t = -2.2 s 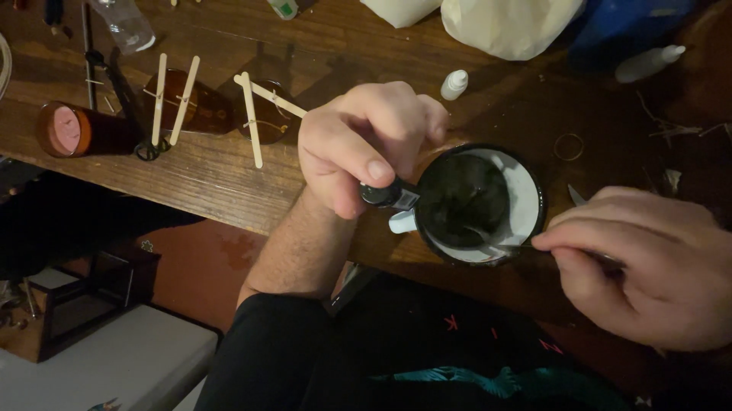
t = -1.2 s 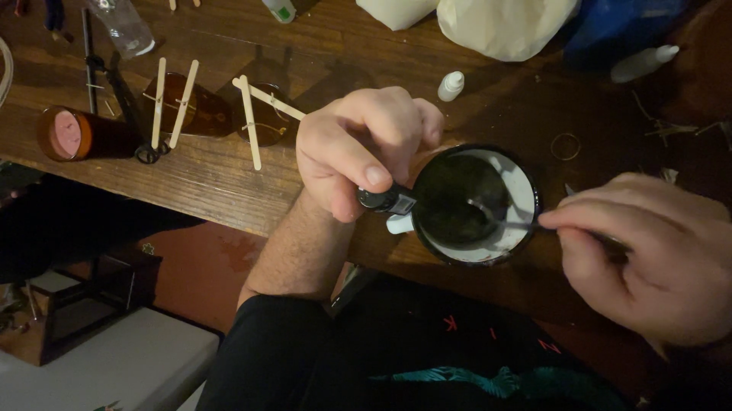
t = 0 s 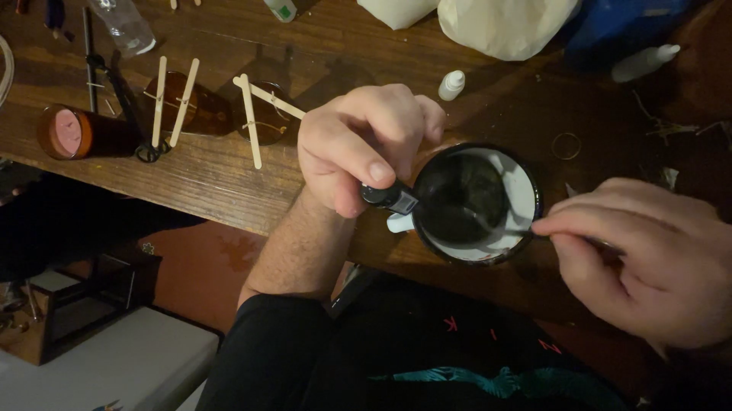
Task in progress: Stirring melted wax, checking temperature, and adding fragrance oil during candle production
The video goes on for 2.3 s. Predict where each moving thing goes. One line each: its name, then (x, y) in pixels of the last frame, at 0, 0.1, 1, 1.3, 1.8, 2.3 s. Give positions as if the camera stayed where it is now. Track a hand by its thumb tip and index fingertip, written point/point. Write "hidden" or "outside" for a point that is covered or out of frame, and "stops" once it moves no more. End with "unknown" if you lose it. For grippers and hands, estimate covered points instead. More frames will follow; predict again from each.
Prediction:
digital probe thermometer: (396, 199) (395, 200) (441, 175) (446, 164) (467, 155) (499, 205)
metal spoon: (515, 232) (513, 242) (542, 202) (534, 197) (525, 189) (562, 261)
left hand: (348, 208)/(384, 182) (351, 206)/(382, 180) (408, 144)/(446, 132) (416, 118)/(450, 100) (442, 102)/(466, 58) (331, 234)/(338, 227)
right hand: (553, 227)/(538, 220) (551, 235)/(536, 231) (580, 194)/(557, 183) (565, 172)/(547, 174) (579, 172)/(579, 147) (626, 317)/(620, 274)

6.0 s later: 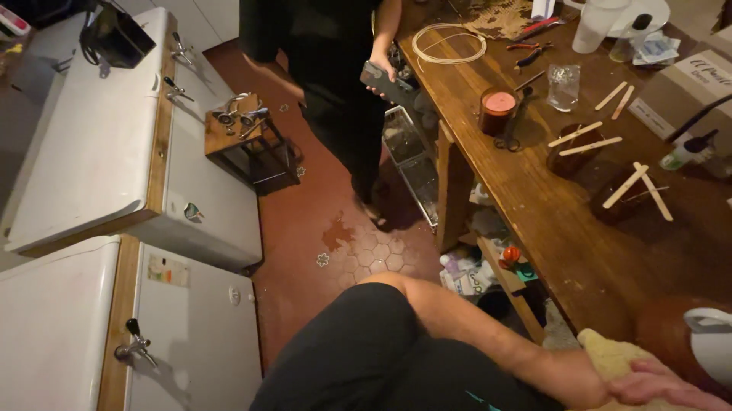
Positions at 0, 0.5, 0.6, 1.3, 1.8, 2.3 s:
yellow cloth: hidden (642, 392) outside outside outside outside

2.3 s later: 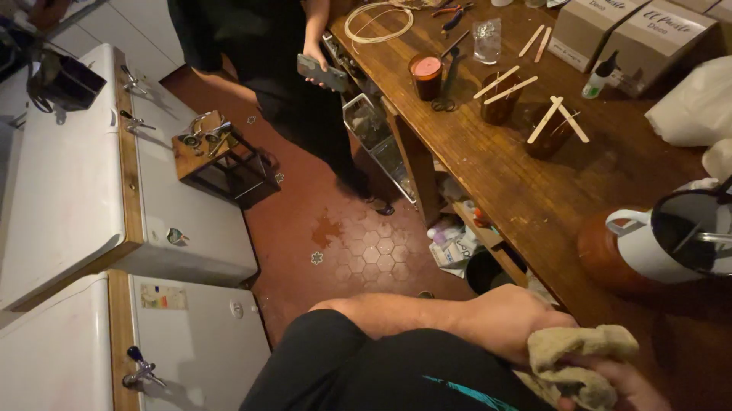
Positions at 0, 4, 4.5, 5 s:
metal spoon: (714, 239) (714, 239) (714, 239) outside
yellow cloth: (578, 363) outside outside outside
left hand: (554, 365)/(573, 340) (520, 292)/(529, 285) (532, 210)/(536, 206) (532, 186)/(531, 196)
right hand: (569, 389)/(558, 351) outside outside outside

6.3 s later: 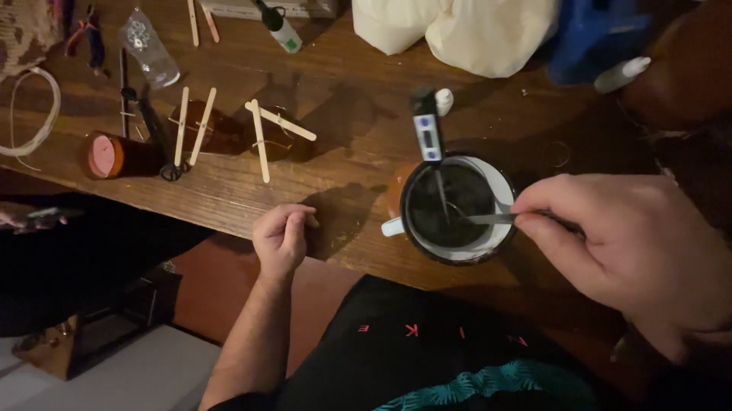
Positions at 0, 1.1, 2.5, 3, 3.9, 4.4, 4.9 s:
metal spoon: (503, 218) (502, 228) (508, 208) (507, 208) (526, 211) (534, 212) (538, 213)
right hand: (525, 219)/(518, 210) (526, 224)/(519, 220) (536, 197)/(535, 195) (537, 195)/(533, 192) (563, 207)/(555, 194) (572, 212)/(563, 192) (589, 214)/(574, 196)

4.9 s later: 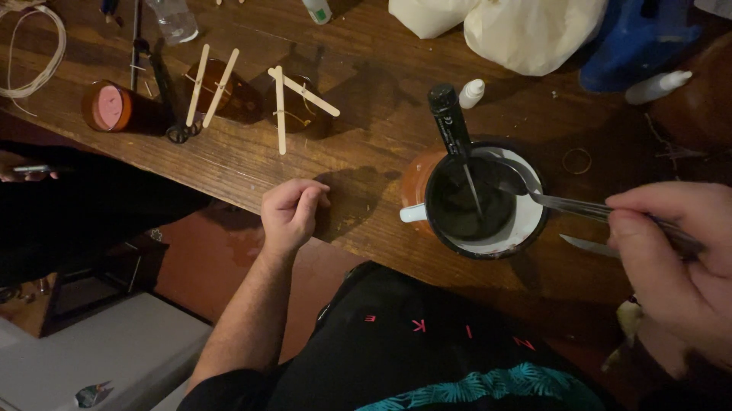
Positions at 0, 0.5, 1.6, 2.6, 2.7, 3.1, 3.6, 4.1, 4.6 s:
metal spoon: (579, 208) (566, 216) (568, 215) (564, 217) (567, 205) (564, 218) (563, 216) (564, 210) (567, 206)
right hand: (625, 215)/(611, 197) (597, 220)/(585, 205) (602, 219)/(586, 202) (595, 220)/(581, 204) (602, 212)/(590, 195) (592, 223)/(579, 205) (592, 217)/(582, 203) (597, 213)/(582, 200) (600, 212)/(589, 190)

